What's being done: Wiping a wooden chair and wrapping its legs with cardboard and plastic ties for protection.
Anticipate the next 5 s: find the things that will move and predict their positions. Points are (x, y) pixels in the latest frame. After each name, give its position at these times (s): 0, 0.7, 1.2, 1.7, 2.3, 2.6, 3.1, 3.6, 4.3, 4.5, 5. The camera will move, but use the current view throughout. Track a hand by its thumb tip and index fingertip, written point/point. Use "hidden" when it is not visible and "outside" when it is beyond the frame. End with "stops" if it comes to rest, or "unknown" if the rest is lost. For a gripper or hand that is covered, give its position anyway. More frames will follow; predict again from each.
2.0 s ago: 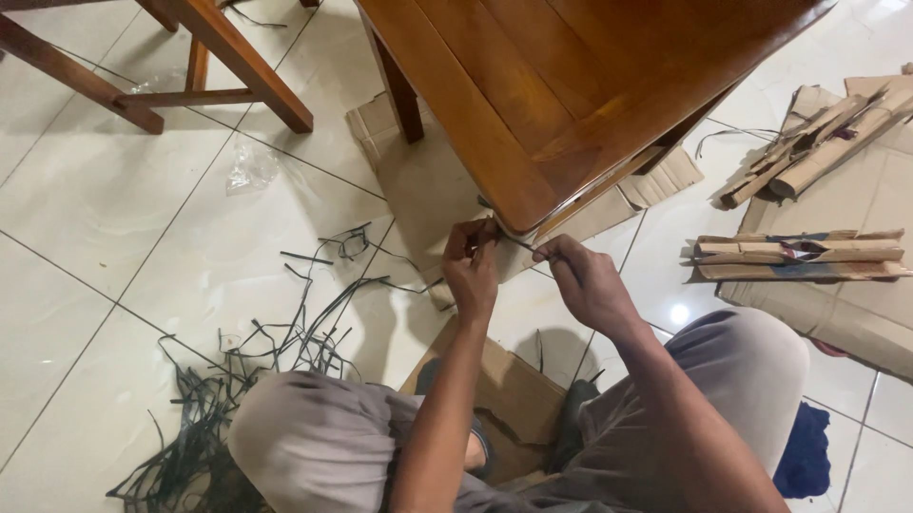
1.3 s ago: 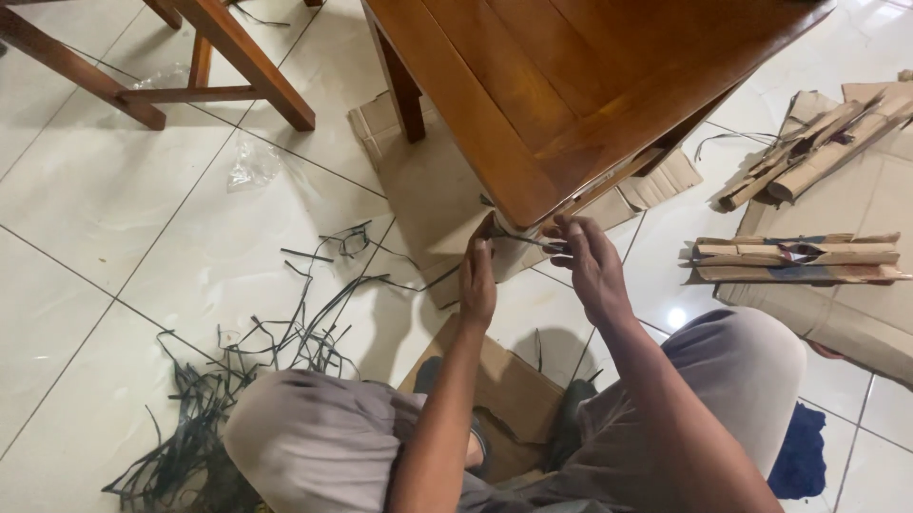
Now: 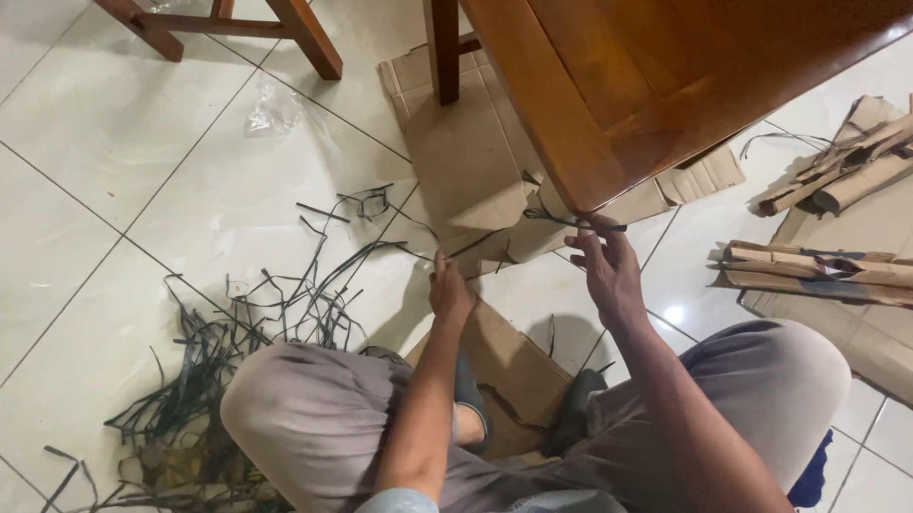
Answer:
black plastic tie: (468, 247) (504, 257) (537, 258) (649, 206) (566, 252) (563, 248) (564, 249) (561, 245) (512, 242) (518, 250) (538, 264)
left hand: (471, 290)/(455, 264) (492, 282)/(489, 279) (524, 261)/(520, 254) (534, 255)/(523, 208) (527, 234)/(525, 207) (521, 233)/(522, 208) (528, 217)/(534, 202) (538, 233)/(530, 188) (510, 240)/(506, 244) (517, 248)/(509, 264) (522, 266)/(518, 267)
right hand: (582, 226)/(583, 216) (564, 244)/(562, 254) (551, 265)/(553, 269) (659, 213)/(655, 222) (569, 231)/(566, 231) (540, 253)/(560, 224) (529, 246)/(552, 225) (526, 245)/(549, 225) (524, 247)/(549, 230) (538, 259)/(561, 235) (562, 258)/(562, 248)

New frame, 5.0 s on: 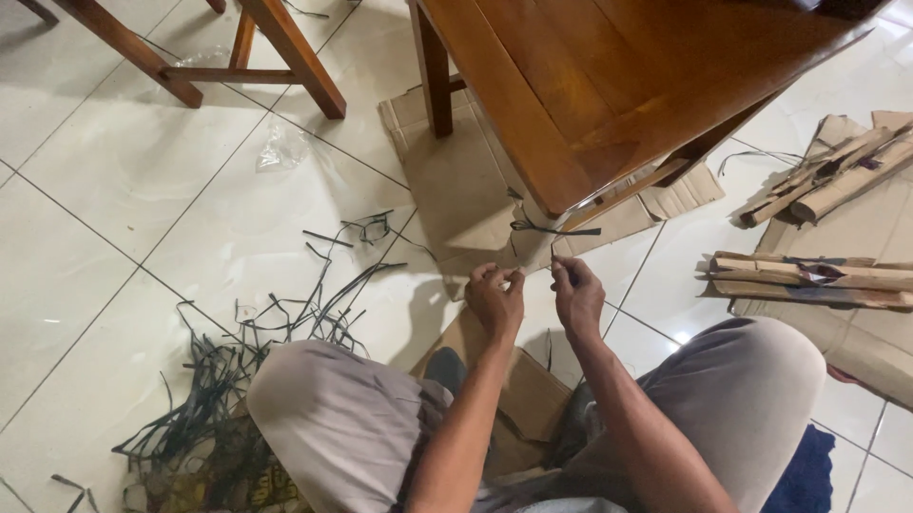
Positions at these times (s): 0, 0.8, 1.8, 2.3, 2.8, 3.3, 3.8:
left hand: (518, 276)/(514, 278) (531, 273)/(529, 275) (532, 295)/(536, 286) (527, 279)/(524, 276) (526, 277)/(524, 277) (528, 266)/(525, 273) (526, 261)/(523, 269)
right hand: (555, 267)/(555, 258) (528, 296)/(527, 287) (529, 276)/(530, 267) (539, 286)/(533, 278) (544, 286)/(531, 274) (532, 277)/(534, 278) (536, 274)/(541, 270)

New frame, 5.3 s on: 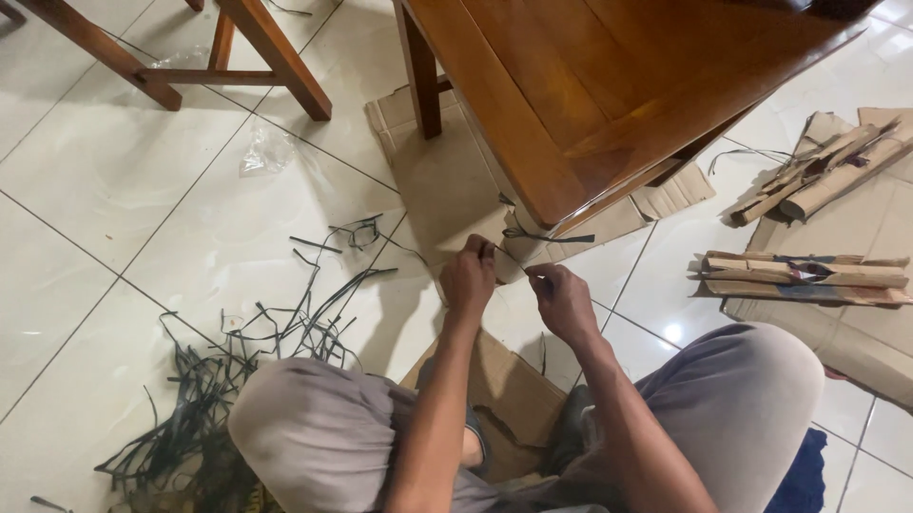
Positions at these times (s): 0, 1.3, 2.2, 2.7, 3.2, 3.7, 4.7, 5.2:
left hand: (492, 249)/(488, 253) (493, 227)/(493, 212) (478, 233)/(461, 210) (505, 249)/(498, 240) (500, 245)/(498, 236) (493, 237)/(489, 237) (516, 264)/(511, 265) (507, 261)/(511, 255)
right hand: (532, 282)/(526, 275) (529, 286)/(520, 278) (534, 288)/(521, 269) (532, 289)/(520, 270) (532, 290)/(518, 271) (531, 291)/(516, 272) (521, 280)/(510, 260) (516, 268)/(515, 264)

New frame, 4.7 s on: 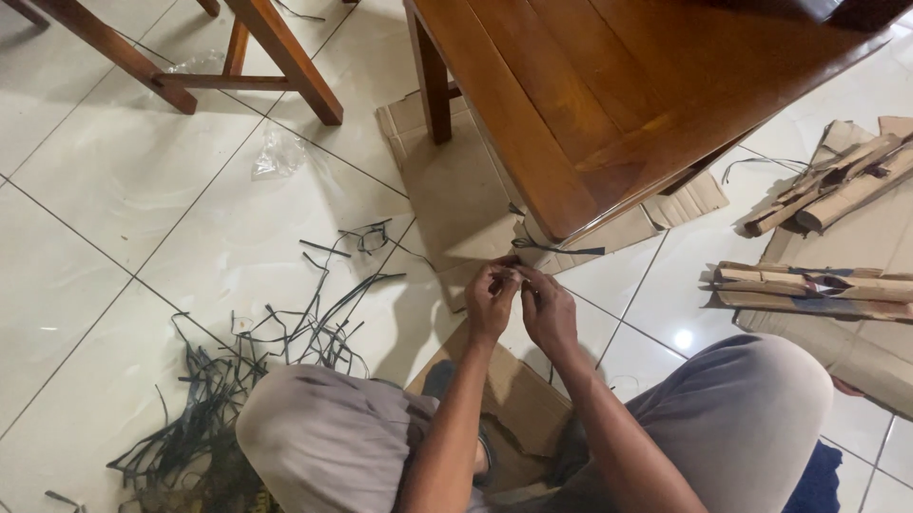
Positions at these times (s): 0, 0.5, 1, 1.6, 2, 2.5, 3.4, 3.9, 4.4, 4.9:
left hand: (521, 274)/(516, 274) (512, 270)/(517, 264) (517, 273)/(514, 268) (514, 277)/(518, 272) (509, 275)/(515, 269) (517, 272)/(515, 267) (515, 274)/(515, 272) (513, 272)/(515, 272) (502, 259)/(505, 254) (508, 260)/(509, 256)
right hand: (527, 289)/(516, 269) (522, 277)/(521, 273) (522, 278)/(525, 278) (524, 274)/(526, 276) (523, 281)/(519, 275) (521, 279)/(520, 276) (522, 279)/(520, 274) (524, 277)/(524, 273) (531, 283)/(533, 282) (528, 294)/(524, 290)

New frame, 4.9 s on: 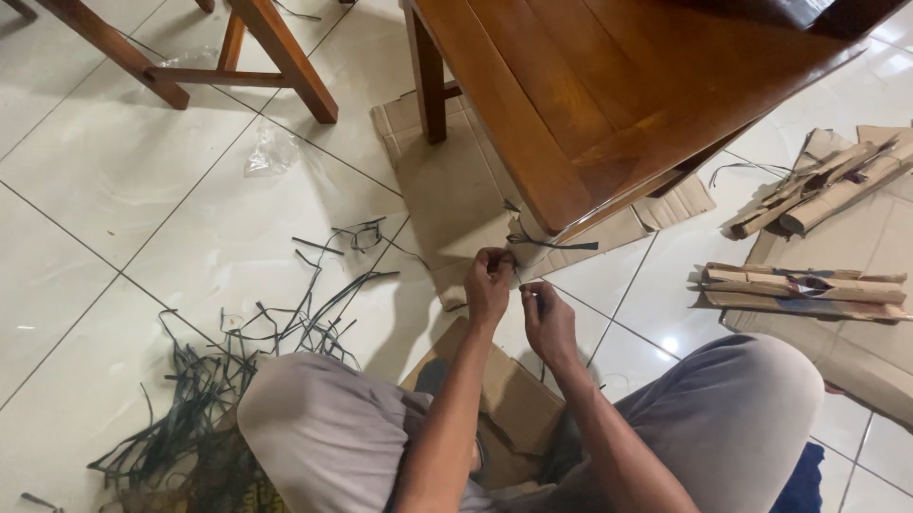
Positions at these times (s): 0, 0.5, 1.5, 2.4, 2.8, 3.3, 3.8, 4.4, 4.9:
left hand: (507, 262)/(508, 259) (505, 254)/(505, 254) (503, 260)/(504, 258) (515, 274)/(509, 271) (515, 270)/(510, 267) (517, 280)/(514, 278) stops

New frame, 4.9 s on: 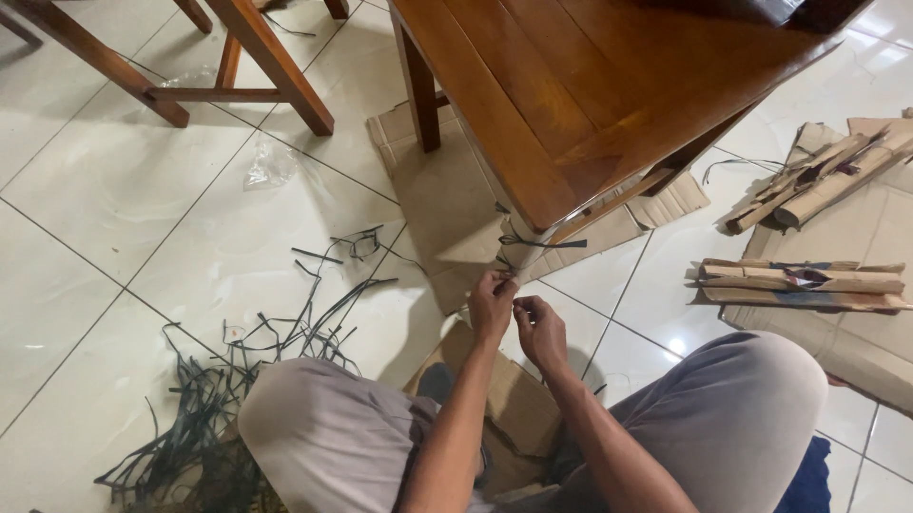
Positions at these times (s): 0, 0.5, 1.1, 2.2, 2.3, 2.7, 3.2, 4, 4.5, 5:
black plastic tie: hidden hidden hidden (348, 299) (348, 299) (364, 288) (390, 293) (456, 304) (510, 289) (557, 262)
left hand: (515, 284)/(511, 281) (515, 287)/(506, 283) (476, 310)/(474, 307) (391, 317)/(376, 302) (378, 318)/(366, 303) (376, 314)/(364, 296) (400, 292)/(390, 286) (447, 277)/(447, 278) (468, 272)/(466, 275) (498, 259)/(497, 244)
right hand: (518, 311)/(516, 308) (516, 314)/(514, 309) (500, 327)/(500, 322) (481, 406)/(471, 385) (476, 408)/(468, 392) (470, 420)/(463, 404) (478, 412)/(478, 374) (462, 310)/(457, 307) (532, 313)/(534, 320) (568, 291)/(564, 288)

